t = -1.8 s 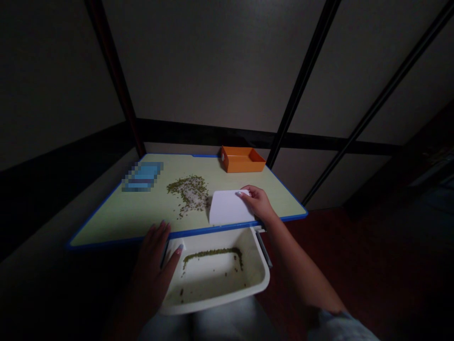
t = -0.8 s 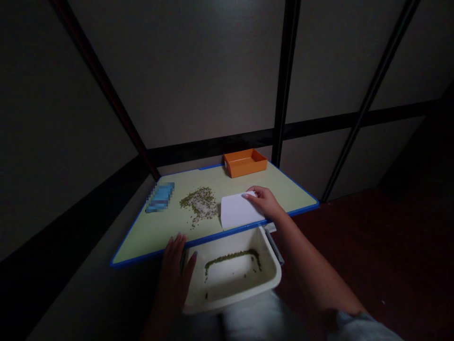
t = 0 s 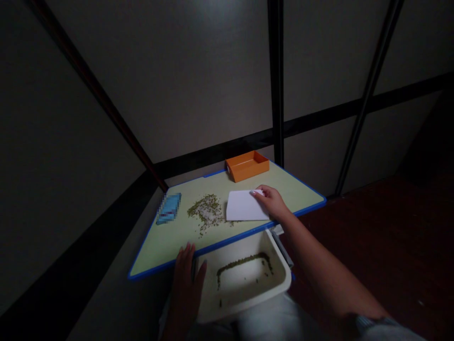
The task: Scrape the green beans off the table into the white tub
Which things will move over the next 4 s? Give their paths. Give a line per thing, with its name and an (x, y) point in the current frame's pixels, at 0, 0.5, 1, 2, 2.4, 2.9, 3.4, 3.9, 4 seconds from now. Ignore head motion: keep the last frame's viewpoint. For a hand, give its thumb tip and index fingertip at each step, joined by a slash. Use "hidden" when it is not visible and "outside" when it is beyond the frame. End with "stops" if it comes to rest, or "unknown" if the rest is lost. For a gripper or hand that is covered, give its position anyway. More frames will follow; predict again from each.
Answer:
white plastic scraper: (245, 206) (254, 192) (253, 194) (248, 202) stops
right hand: (252, 192)/(255, 196) (266, 182)/(267, 189) (263, 183)/(264, 186) (255, 191)/(251, 189) (254, 191)/(250, 192) (254, 192)/(250, 192) (259, 188)/(255, 188) (255, 190)/(253, 190) (255, 190)/(252, 190)

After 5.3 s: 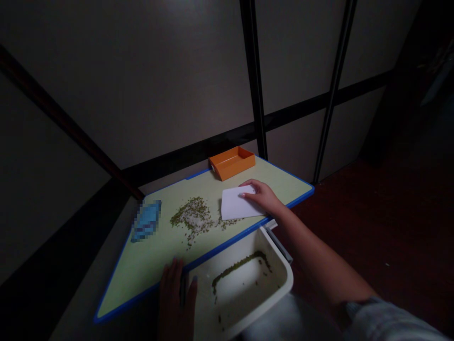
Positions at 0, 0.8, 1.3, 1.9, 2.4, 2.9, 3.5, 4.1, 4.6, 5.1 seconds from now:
white plastic scraper: (240, 202) (242, 199) (240, 204) (241, 199) (241, 201) (254, 196) (253, 199) (252, 200) (252, 197) (253, 196)
right hand: (242, 195)/(241, 189) (244, 191)/(243, 185) (241, 197)/(240, 190) (243, 191)/(243, 185) (242, 193)/(242, 187) (257, 188)/(263, 184) (253, 193)/(259, 189) (252, 192)/(258, 188) (252, 190)/(258, 186) (255, 188)/(260, 185)

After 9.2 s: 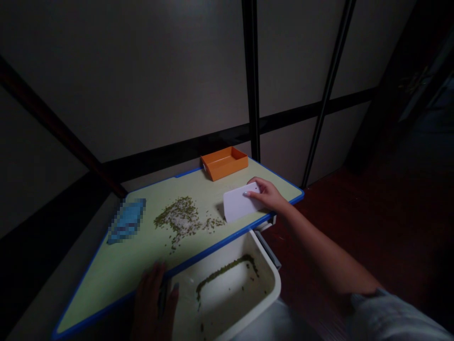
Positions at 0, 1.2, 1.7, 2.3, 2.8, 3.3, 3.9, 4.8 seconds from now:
white plastic scraper: (243, 202) (230, 205) (218, 202) (244, 210) (221, 240) (226, 244) (230, 229) (237, 194)
right hand: (245, 194)/(249, 190) (234, 199)/(237, 194) (219, 196)/(226, 191) (253, 208)/(258, 210) (236, 247)/(233, 254) (241, 251)/(239, 258) (247, 237)/(239, 235) (249, 195)/(244, 196)

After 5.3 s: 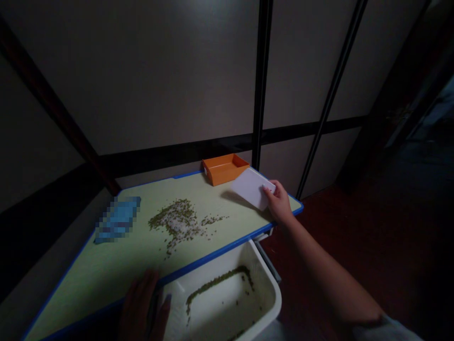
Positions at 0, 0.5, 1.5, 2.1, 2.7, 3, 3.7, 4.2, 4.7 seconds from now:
white plastic scraper: (253, 189) (230, 202) (242, 202) (243, 206) stops
right hand: (262, 187)/(264, 186) (236, 195)/(238, 193) (247, 193)/(244, 188) (248, 196)/(245, 192) (247, 196)/(244, 191) (246, 197)/(243, 193) (243, 202)/(240, 195) (245, 199)/(243, 194) (246, 198)/(244, 192)

